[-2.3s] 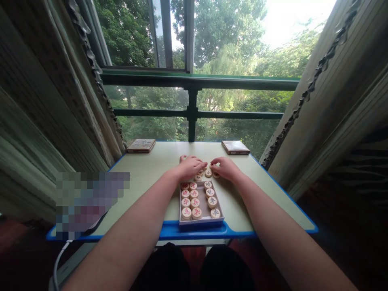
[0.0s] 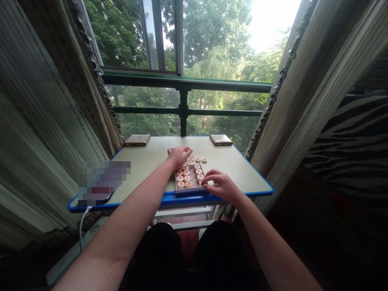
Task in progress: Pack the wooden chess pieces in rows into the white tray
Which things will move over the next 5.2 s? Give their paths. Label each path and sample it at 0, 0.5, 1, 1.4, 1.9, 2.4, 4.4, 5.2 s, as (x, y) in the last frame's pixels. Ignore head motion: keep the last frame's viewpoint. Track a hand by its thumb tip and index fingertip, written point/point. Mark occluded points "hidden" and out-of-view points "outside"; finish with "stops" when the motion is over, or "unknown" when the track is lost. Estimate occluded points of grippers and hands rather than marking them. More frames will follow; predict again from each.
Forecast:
round wooden chess piece: hidden (191, 156) (191, 155) (191, 154) (193, 153) (191, 152) (192, 170) (192, 170)
left hand: (192, 149)/(190, 151) (185, 148)/(185, 150) (191, 154)/(191, 155) (189, 152)/(191, 150) (193, 154)/(193, 151) (192, 156)/(191, 149) (184, 157)/(186, 159) (181, 158)/(185, 155)
right hand: (203, 185)/(201, 184) (201, 156)/(198, 156) (193, 155)/(192, 156) (193, 155)/(192, 155) (194, 151)/(193, 151) (193, 154)/(192, 152) (196, 158)/(192, 161) (205, 164)/(202, 161)

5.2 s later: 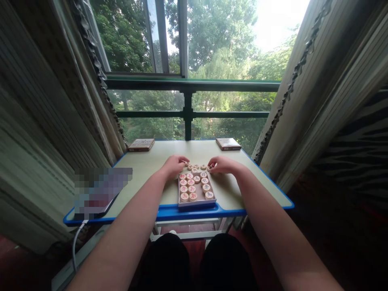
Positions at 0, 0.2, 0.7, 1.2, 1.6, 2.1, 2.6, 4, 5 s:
round wooden chess piece: (211, 167) (210, 167) (210, 165) (210, 163) (209, 163) (208, 166) (195, 173) (196, 176) (196, 176)
round wooden chess piece: hidden hidden hidden hidden hidden (202, 166) hidden (202, 165) (195, 160)
left hand: (184, 165)/(189, 162) (182, 163)/(187, 160) (182, 165)/(189, 157) (191, 165)/(193, 163) (190, 164)/(192, 163) (182, 163)/(188, 160) (187, 161)/(190, 161) (190, 167)/(188, 165) (196, 159)/(193, 160)
right hand: (211, 172)/(208, 168) (210, 168)/(207, 164) (206, 166)/(202, 164) (205, 167)/(202, 164) (208, 165)/(206, 161) (209, 166)/(207, 163) (197, 176)/(195, 171) (202, 162)/(201, 163) (196, 164)/(196, 159)

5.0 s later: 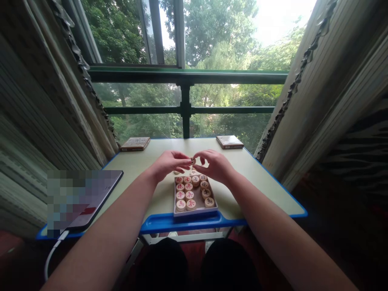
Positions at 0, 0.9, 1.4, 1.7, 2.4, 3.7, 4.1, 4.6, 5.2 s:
round wooden chess piece: (193, 161) (197, 186) (195, 189) (195, 187) (196, 189) (196, 188) (196, 188) hidden hidden
round wooden chess piece: hidden hidden hidden hidden hidden (202, 167) (201, 166) (195, 185) (195, 187)
left hand: (194, 161)/(191, 160) (190, 156)/(185, 159) (190, 158)/(185, 160) (189, 153)/(185, 157) (190, 154)/(185, 157) (188, 161)/(188, 161) stops
right hand: (194, 165)/(194, 160) (199, 191)/(198, 184) (198, 191)/(198, 186) (198, 189)/(200, 187) (197, 190)/(195, 188) (203, 161)/(197, 160) (203, 167)/(200, 164) (197, 190)/(192, 183) (199, 190)/(191, 185)

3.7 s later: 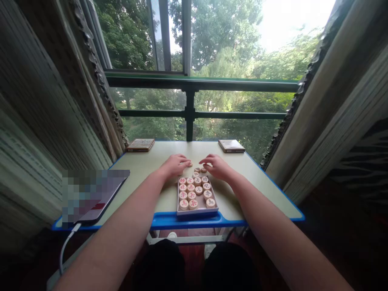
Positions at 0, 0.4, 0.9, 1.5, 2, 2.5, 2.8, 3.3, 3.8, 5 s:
round wooden chess piece: (204, 170) (203, 168) (197, 186) stops
round wooden chess piece: (198, 170) (198, 170) (198, 170) (198, 170) (198, 170) (207, 166) (199, 191) (199, 194) (200, 200) (200, 198)
round wooden chess piece: (190, 165) (190, 165) (190, 165) (190, 165) (186, 166) (183, 166) (184, 165) (183, 164) (183, 163) (202, 179)
left hand: (191, 163)/(191, 164) (189, 164)/(189, 165) (190, 167)/(188, 167) (190, 166)/(190, 164) (191, 168)/(191, 164) (190, 167)/(188, 163) (191, 165)/(189, 162) (188, 164)/(189, 159) (189, 163)/(189, 159) (203, 177)/(204, 172)
right hand: (205, 164)/(199, 163) (205, 169)/(202, 166) (199, 191)/(194, 184) (201, 191)/(194, 186) (201, 166)/(195, 161) (207, 168)/(204, 164) (201, 192)/(200, 187) (199, 198)/(196, 192) (201, 200)/(198, 201) (203, 183)/(206, 177)

